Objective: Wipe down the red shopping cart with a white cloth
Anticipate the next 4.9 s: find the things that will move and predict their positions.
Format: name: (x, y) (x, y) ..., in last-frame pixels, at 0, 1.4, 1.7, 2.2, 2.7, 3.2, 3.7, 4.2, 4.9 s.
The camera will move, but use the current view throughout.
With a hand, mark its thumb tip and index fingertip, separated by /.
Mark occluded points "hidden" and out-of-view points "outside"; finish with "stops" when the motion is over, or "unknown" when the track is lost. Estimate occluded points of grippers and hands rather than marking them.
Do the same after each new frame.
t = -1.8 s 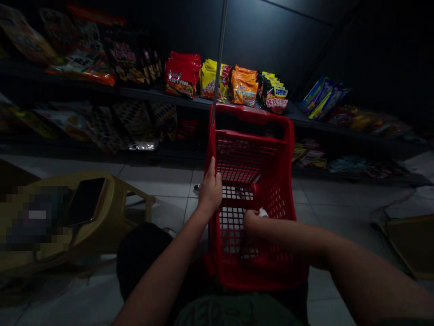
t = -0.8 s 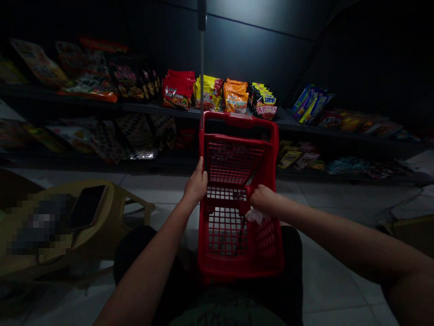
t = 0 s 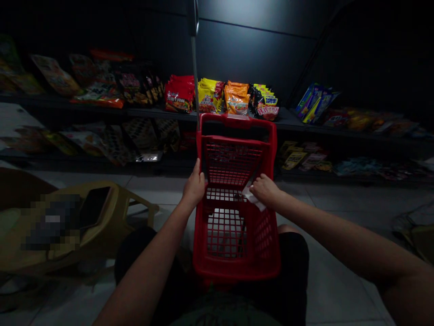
red shopping cart: (236, 197) (233, 196) (232, 196) (232, 195) (231, 195) (230, 197) (227, 199) (230, 187) (224, 178)
white cloth: (253, 197) (252, 211) (251, 205) (251, 230) (254, 194) (256, 161) (253, 224) (222, 226) (249, 221)
left hand: (203, 173)/(198, 158) (204, 173)/(200, 159) (203, 174)/(199, 160) (200, 174)/(196, 160) (200, 173)/(195, 159) (198, 174)/(192, 160) (196, 173)/(189, 160) (199, 164)/(194, 151) (201, 164)/(187, 155)
right hand: (256, 194)/(255, 195) (260, 223)/(258, 224) (261, 203)/(259, 204) (258, 219)/(256, 219) unknown

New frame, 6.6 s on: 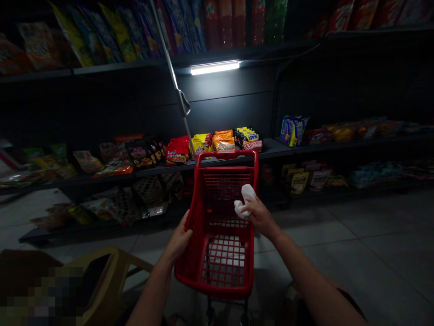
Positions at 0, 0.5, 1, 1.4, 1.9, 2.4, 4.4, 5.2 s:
red shopping cart: (221, 224) (223, 221) (219, 221) (215, 216) (215, 214) (213, 212) (202, 198) (202, 198)
white cloth: (245, 202) (237, 255) (234, 235) (221, 272) (227, 283) (172, 282) (181, 269) (190, 246)
left hand: (191, 231)/(190, 209) (213, 255)/(214, 233) (212, 265)/(210, 276) (215, 267)/(211, 240) (234, 300)/(233, 264) (165, 281)/(173, 267) (135, 234)/(158, 228) (131, 261)/(140, 239)
right hand: (251, 213)/(242, 211) (247, 277)/(237, 274) (236, 249)/(231, 249) (222, 289)/(221, 265) (225, 227)/(231, 238) (212, 234)/(220, 244) (191, 223)/(184, 230) (220, 209)/(229, 209)

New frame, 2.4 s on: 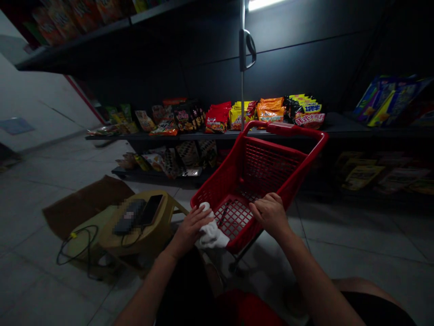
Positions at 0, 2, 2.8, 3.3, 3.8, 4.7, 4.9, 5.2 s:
red shopping cart: (254, 184) (252, 166) (252, 166) (252, 166) (241, 185) (260, 178) (264, 177) (265, 180)
white cloth: (210, 231) (226, 226) (242, 209) (232, 187) (150, 214) (254, 188) (257, 188) (220, 184)
left hand: (205, 228)/(211, 220) (189, 184)/(206, 184) (188, 205)/(193, 190) (190, 188)/(201, 181) (159, 221)/(144, 207) (282, 197)/(273, 184) (276, 199)/(271, 184) (239, 189)/(235, 182)
right hand: (251, 204)/(257, 215) (237, 188)/(229, 193) (287, 180)/(295, 183) (263, 173)/(265, 168) (281, 174)/(276, 172) (292, 186)/(293, 185) (310, 184)/(308, 180) (320, 188)/(339, 194)

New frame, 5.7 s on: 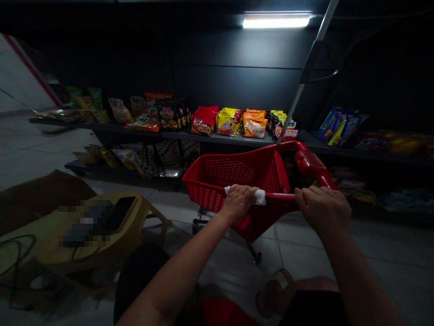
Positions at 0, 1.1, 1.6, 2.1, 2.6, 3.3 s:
white cloth: (247, 195) (181, 185) (192, 196) (193, 193) (202, 191) (244, 211)
left hand: (254, 199)/(257, 190) (184, 188)/(186, 187) (199, 203)/(197, 193) (200, 198)/(197, 190) (212, 194)/(203, 186) (248, 218)/(246, 211)
right hand: (297, 191)/(305, 201) (295, 195)/(304, 204) (293, 194)/(303, 205) (298, 198)/(307, 208) (301, 199)/(310, 209) (268, 198)/(277, 199)

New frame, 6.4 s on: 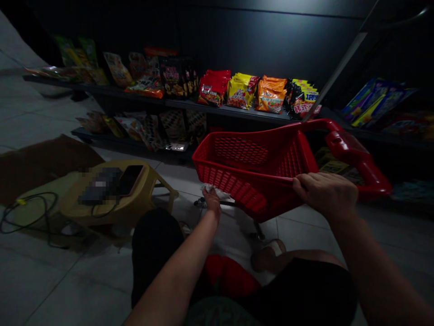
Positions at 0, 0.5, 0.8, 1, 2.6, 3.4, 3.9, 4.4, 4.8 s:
red shopping cart: (268, 168) (267, 168) (265, 167) (263, 166) (270, 168) (266, 166) (267, 165) (267, 162) (277, 165)
white cloth: hidden hidden hidden hidden (242, 193) (226, 183) (242, 191) (279, 174) (256, 169)
right hand: (297, 181)/(306, 186) (297, 181)/(302, 185) (291, 180)/(298, 185) (291, 179)/(299, 185) (289, 180)/(292, 188) (283, 177)/(287, 186) (280, 177)/(284, 185) (359, 165)/(329, 166) (367, 166)/(328, 170)

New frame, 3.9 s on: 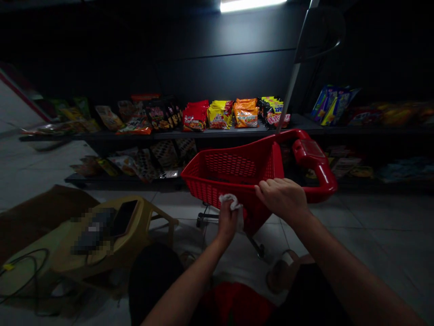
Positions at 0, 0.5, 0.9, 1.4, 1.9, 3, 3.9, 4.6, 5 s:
red shopping cart: (245, 177) (244, 176) (250, 177) (247, 173) (244, 174) (220, 177) (227, 183) (239, 184) (238, 181)
white cloth: (233, 206) (257, 184) (237, 183) (272, 190) (271, 163) (208, 193) (219, 223) (224, 232) (224, 227)
left hand: (235, 205)/(234, 201) (266, 194)/(268, 186) (247, 191)/(248, 184) (278, 200)/(281, 193) (271, 161)/(273, 158) (225, 210)/(223, 199) (228, 230)/(227, 226) (230, 234)/(229, 233) (232, 235)/(230, 234)
right hand: (258, 187)/(264, 193) (312, 164)/(295, 169) (314, 164)/(293, 173) (325, 170)/(314, 190) (318, 176)/(311, 194) (285, 182)/(275, 201) (267, 201)/(261, 212) (255, 217)/(251, 214) (256, 224)/(254, 212)

